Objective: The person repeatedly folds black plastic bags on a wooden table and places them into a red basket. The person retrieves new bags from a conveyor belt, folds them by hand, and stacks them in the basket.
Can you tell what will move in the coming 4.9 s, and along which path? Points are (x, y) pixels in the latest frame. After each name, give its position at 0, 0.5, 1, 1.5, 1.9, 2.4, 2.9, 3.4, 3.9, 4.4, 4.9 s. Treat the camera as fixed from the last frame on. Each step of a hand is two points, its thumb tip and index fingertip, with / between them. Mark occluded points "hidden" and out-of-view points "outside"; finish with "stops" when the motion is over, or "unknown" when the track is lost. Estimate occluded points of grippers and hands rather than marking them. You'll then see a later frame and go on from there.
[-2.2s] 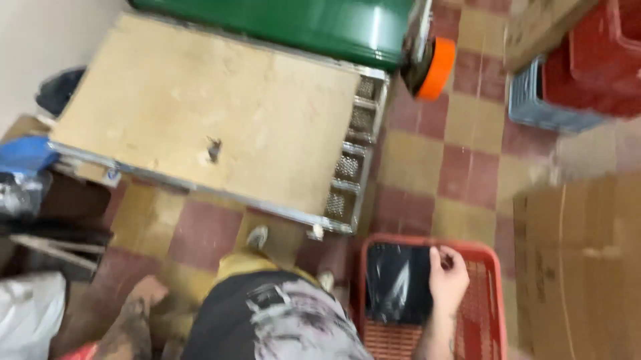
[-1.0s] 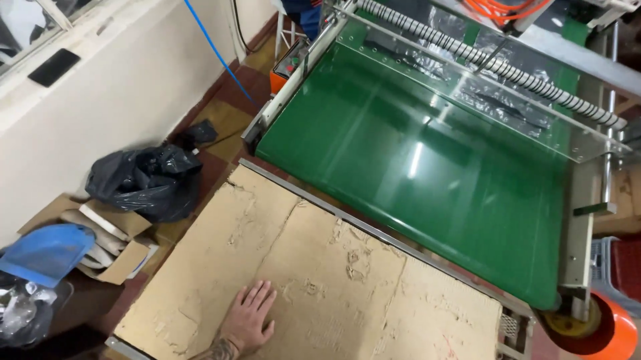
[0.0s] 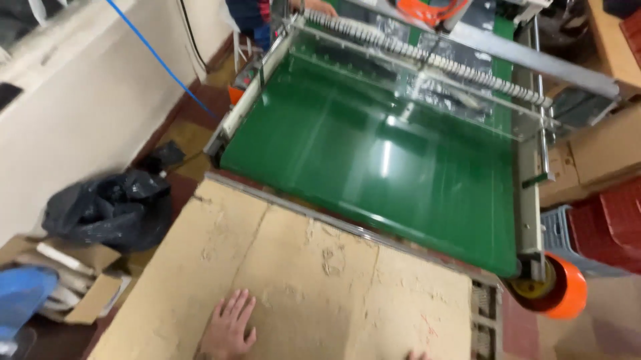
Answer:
black plastic bag: (369, 42) (369, 42) (369, 42) hidden hidden hidden (301, 188) (262, 269) outside (267, 327) (248, 317)
black plastic bag: (456, 72) (456, 72) (456, 72) (456, 72) (456, 72) (456, 72) (434, 216) (427, 292) (414, 299) stops
left hand: (254, 330)/(254, 298) outside/(260, 350) outside outside (285, 260)/(280, 258) (300, 220)/(305, 217) (290, 210)/(286, 216) outside outside (213, 287)/(200, 280) (193, 291)/(192, 276)
right hand: (377, 348)/(405, 337) outside outside outside (399, 290)/(398, 288) (411, 250)/(405, 247) (419, 256)/(415, 257) outside/(377, 343) outside (320, 292)/(332, 287) (319, 302)/(339, 299)

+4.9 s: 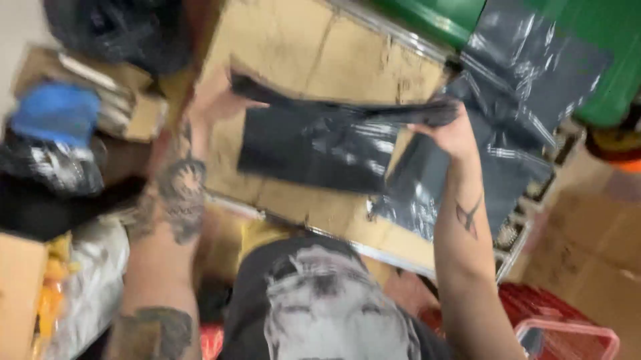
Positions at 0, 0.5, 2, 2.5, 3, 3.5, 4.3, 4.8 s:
black plastic bag: (320, 135) (317, 132) (345, 159) (287, 144) (286, 136) stops
black plastic bag: (506, 125) (506, 125) (506, 125) (506, 125) (495, 137) (512, 190) outside (440, 169)
left hand: (266, 103)/(262, 85) (326, 130)/(334, 104) (322, 168)/(305, 142) (336, 133)/(333, 118) (428, 210)/(449, 195) (425, 278)/(446, 234) outside (421, 115)/(417, 101)
right hand: (405, 126)/(430, 124) (338, 134)/(335, 109) (328, 139)/(322, 111) (364, 221)/(364, 220) (393, 252)/(392, 251) (479, 251)/(471, 235) outside (487, 177)/(505, 175)

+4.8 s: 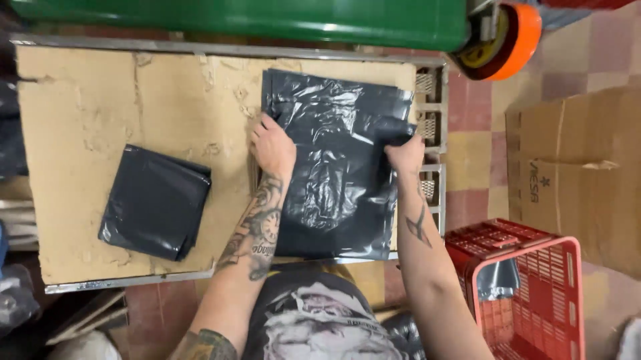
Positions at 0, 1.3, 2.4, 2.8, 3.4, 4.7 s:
black plastic bag: (155, 202) (155, 202) (155, 202) (155, 202) (169, 211) (477, 257)
black plastic bag: (335, 165) (327, 175) (346, 189) (332, 195) (154, 208) (487, 252)
left hand: (273, 129)/(263, 118) (274, 175)/(247, 156) (345, 216)/(324, 188) (297, 218)/(295, 198) (133, 226)/(98, 214) (441, 246)/(442, 229)
right hand: (390, 150)/(406, 141) (352, 172)/(373, 146) (336, 172)/(332, 148) (348, 187)/(354, 174) (140, 203)/(110, 198) (526, 276)/(541, 258)

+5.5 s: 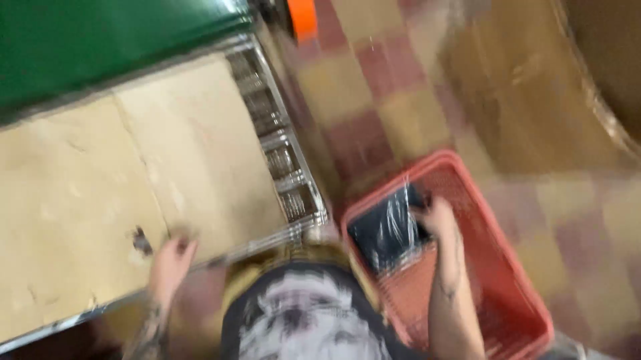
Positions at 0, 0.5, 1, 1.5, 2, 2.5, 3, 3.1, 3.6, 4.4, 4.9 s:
left hand: (194, 243)/(189, 245) (124, 273)/(123, 273) (90, 255)/(55, 240) (63, 263)/(47, 246) (50, 279)/(14, 271) (63, 255)/(27, 245) (59, 279)/(29, 266) (71, 286)/(25, 269) (98, 272)/(55, 258) (87, 278)/(30, 262) (79, 280)/(29, 264)
right hand: (410, 211)/(423, 203) (264, 179)/(272, 171) (193, 229)/(212, 190) (191, 235)/(209, 193) (196, 231)/(211, 193) (193, 242)/(210, 202) (205, 232)/(220, 191) (206, 229)/(221, 190) (193, 238)/(209, 194) (191, 238)/(207, 195) (197, 234)/(213, 193)

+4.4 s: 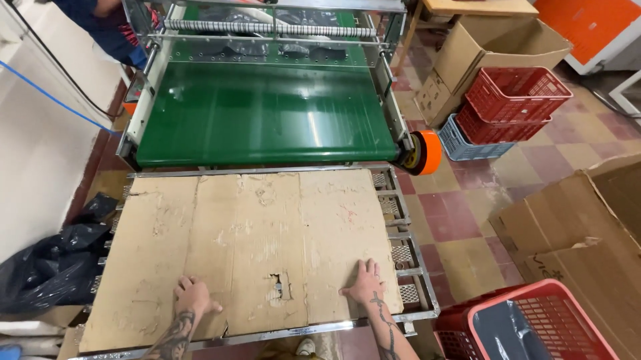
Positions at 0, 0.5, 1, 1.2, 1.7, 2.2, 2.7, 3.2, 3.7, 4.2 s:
black plastic bag: (230, 35) (230, 35) (230, 35) (230, 35) (230, 35) (230, 35) (201, 102) (217, 163) (226, 185) (226, 185)
black plastic bag: (312, 37) (312, 37) (312, 37) (312, 37) (312, 37) (312, 37) (312, 37) (327, 143) (387, 293) (322, 237)
left hand: (221, 310)/(188, 279) (223, 307)/(194, 278) (224, 308)/(193, 277) (225, 308)/(192, 276) (223, 299)/(203, 278) (224, 190)/(224, 191) (189, 175)/(213, 173) (293, 232)/(272, 192) (317, 311)/(330, 311) (284, 234)/(279, 234)
right hand: (339, 293)/(361, 260) (342, 292)/(362, 261) (342, 292)/(363, 260) (342, 292)/(363, 261) (347, 268)/(364, 251) (313, 173)/(315, 177) (334, 165)/(321, 175) (358, 189)/(355, 193) (445, 322)/(451, 309) (372, 245)/(377, 248)

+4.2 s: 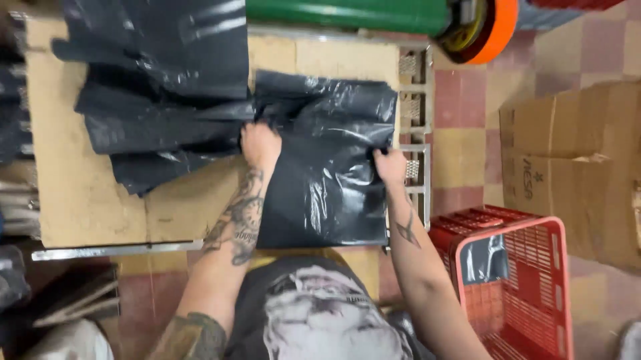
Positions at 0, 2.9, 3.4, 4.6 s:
black plastic bag: (160, 90) (160, 90) (160, 90) (64, 46)
black plastic bag: (322, 160) (362, 151) (362, 152) (356, 151)
left hand: (272, 131)/(264, 129) (341, 193)/(341, 186) (354, 170)/(343, 146) (142, 132)/(143, 131)
right hand: (377, 149)/(381, 152) (333, 181)/(321, 178) (341, 137)/(336, 113) (250, 109)/(262, 89)

